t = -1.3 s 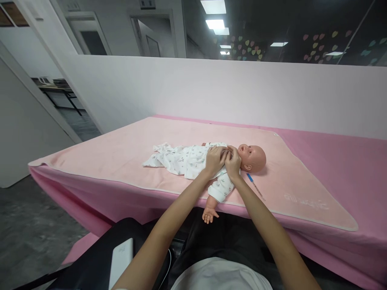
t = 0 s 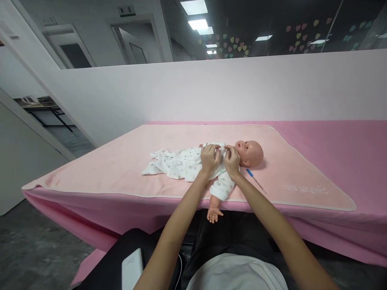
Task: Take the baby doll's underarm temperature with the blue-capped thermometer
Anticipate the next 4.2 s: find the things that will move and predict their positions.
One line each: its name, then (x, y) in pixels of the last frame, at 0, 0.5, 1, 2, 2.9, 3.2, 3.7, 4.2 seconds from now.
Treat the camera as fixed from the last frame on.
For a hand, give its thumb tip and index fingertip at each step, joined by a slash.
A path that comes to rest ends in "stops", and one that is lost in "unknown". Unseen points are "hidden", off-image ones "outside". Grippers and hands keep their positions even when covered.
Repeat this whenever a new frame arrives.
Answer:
left hand: (216, 149)/(219, 149) (212, 157)/(215, 157) (210, 156)/(212, 157) (211, 157)/(213, 155) (208, 156)/(209, 157) (198, 161)/(200, 161) stops
right hand: (229, 151)/(223, 147) (229, 151)/(225, 146) (220, 154)/(217, 154) (216, 154)/(216, 157) stops

